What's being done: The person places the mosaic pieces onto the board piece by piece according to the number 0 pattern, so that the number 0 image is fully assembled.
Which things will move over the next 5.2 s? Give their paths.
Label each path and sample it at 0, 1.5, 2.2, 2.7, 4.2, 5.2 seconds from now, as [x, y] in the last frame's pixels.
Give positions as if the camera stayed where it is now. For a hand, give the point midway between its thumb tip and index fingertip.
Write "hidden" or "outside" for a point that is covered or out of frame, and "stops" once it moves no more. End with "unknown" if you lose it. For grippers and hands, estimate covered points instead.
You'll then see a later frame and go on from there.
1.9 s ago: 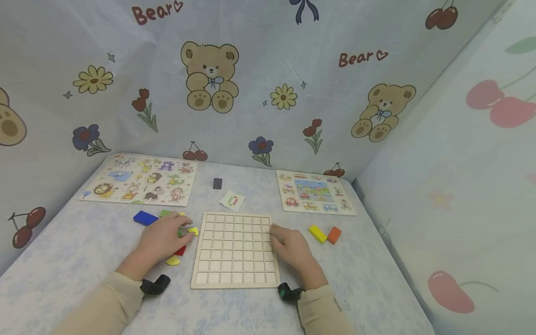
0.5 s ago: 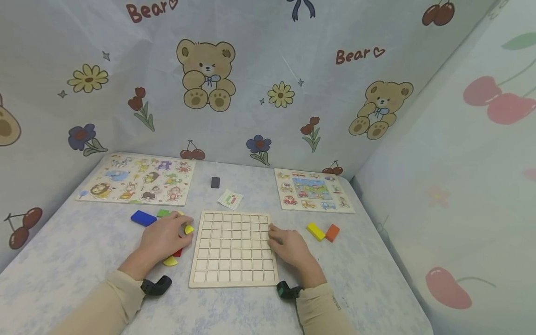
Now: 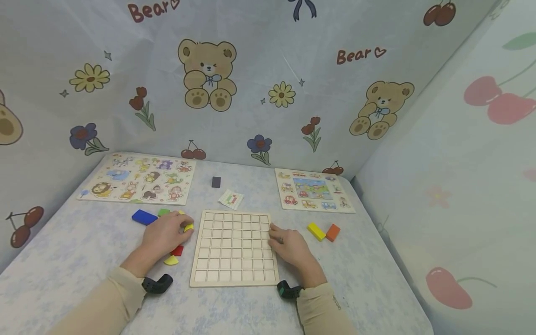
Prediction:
yellow quarter-circle mosaic piece: [189, 227] [211, 222] [229, 225] stops
left hand: [194, 229] [214, 217] [233, 222] [231, 223] [160, 236] [165, 230]

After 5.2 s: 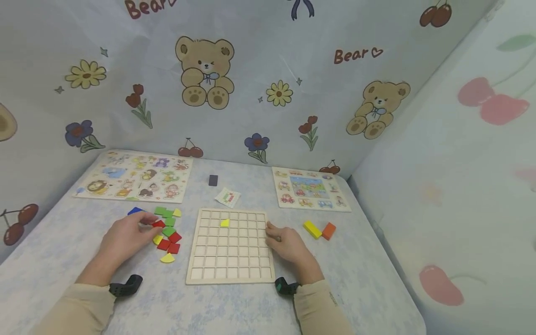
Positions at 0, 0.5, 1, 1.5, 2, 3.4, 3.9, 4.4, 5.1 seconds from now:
red square mosaic piece: [158, 224] [184, 219] [221, 218] [231, 224] stops
yellow quarter-circle mosaic piece: [177, 213] [177, 213] [177, 213] [177, 213] [177, 213] [177, 213] [178, 215] [182, 217] [187, 215]
left hand: [162, 228] [186, 221] [224, 220] [234, 225] [237, 226] [180, 205] [182, 216] [184, 219] [188, 216]

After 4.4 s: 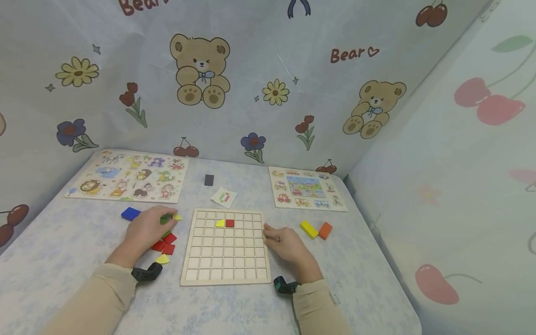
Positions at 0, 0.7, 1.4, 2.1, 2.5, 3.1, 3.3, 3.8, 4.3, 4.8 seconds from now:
yellow quarter-circle mosaic piece: [177, 217] [182, 216] [222, 219] [240, 224] stops
blue rectangular block: [131, 214] [131, 214] [131, 214] [131, 214] [131, 214] [131, 214] [133, 214] [137, 215] [146, 222] [150, 224]
left hand: [179, 219] [183, 217] [224, 219] [243, 225] [243, 227] [200, 208] [163, 203] [137, 208] [145, 215] [156, 210]

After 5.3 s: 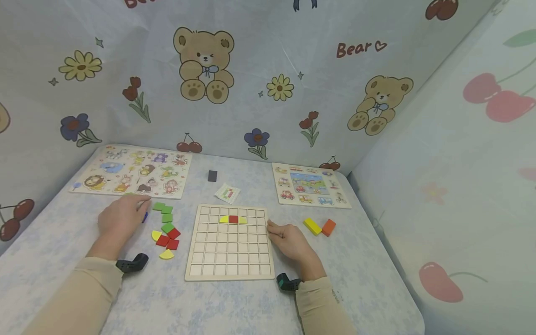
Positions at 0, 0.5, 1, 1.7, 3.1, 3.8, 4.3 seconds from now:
blue rectangular block: [143, 216] [120, 209] stops
green square mosaic piece: [159, 207] [159, 207] [159, 206] [162, 200] [221, 228] stops
left hand: [151, 204] [164, 206] [162, 208] [163, 202] [224, 230] [225, 232] [204, 215]

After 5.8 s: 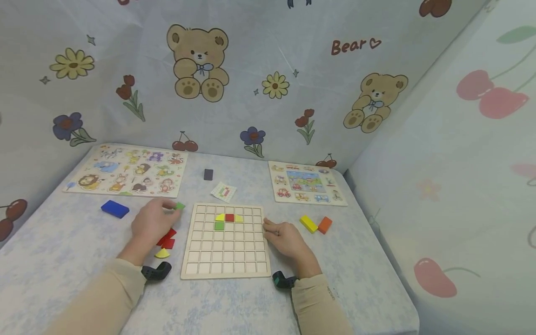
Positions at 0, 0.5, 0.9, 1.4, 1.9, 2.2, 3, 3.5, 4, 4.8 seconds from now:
green square mosaic piece: [179, 206] [211, 225] [220, 236] stops
green square mosaic piece: [161, 217] [161, 217] [161, 217] [161, 217] [161, 217] [161, 217] [161, 217] [160, 214] [188, 221] [218, 246]
left hand: [179, 211] [209, 227] [219, 241] [218, 240] [208, 241] [207, 242] [164, 212] [161, 216] [190, 222] [219, 251]

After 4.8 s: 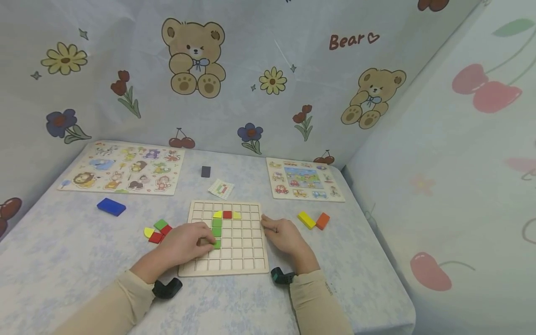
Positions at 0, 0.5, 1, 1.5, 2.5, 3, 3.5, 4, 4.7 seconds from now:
yellow quarter-circle mosaic piece: [148, 232] [148, 232] [148, 232] [148, 232] [149, 228] [148, 226] [192, 240] [215, 253] [217, 255]
left hand: [217, 248] [217, 246] [192, 221] [149, 230] [153, 232] [154, 229] [196, 242] [221, 258] [220, 260]

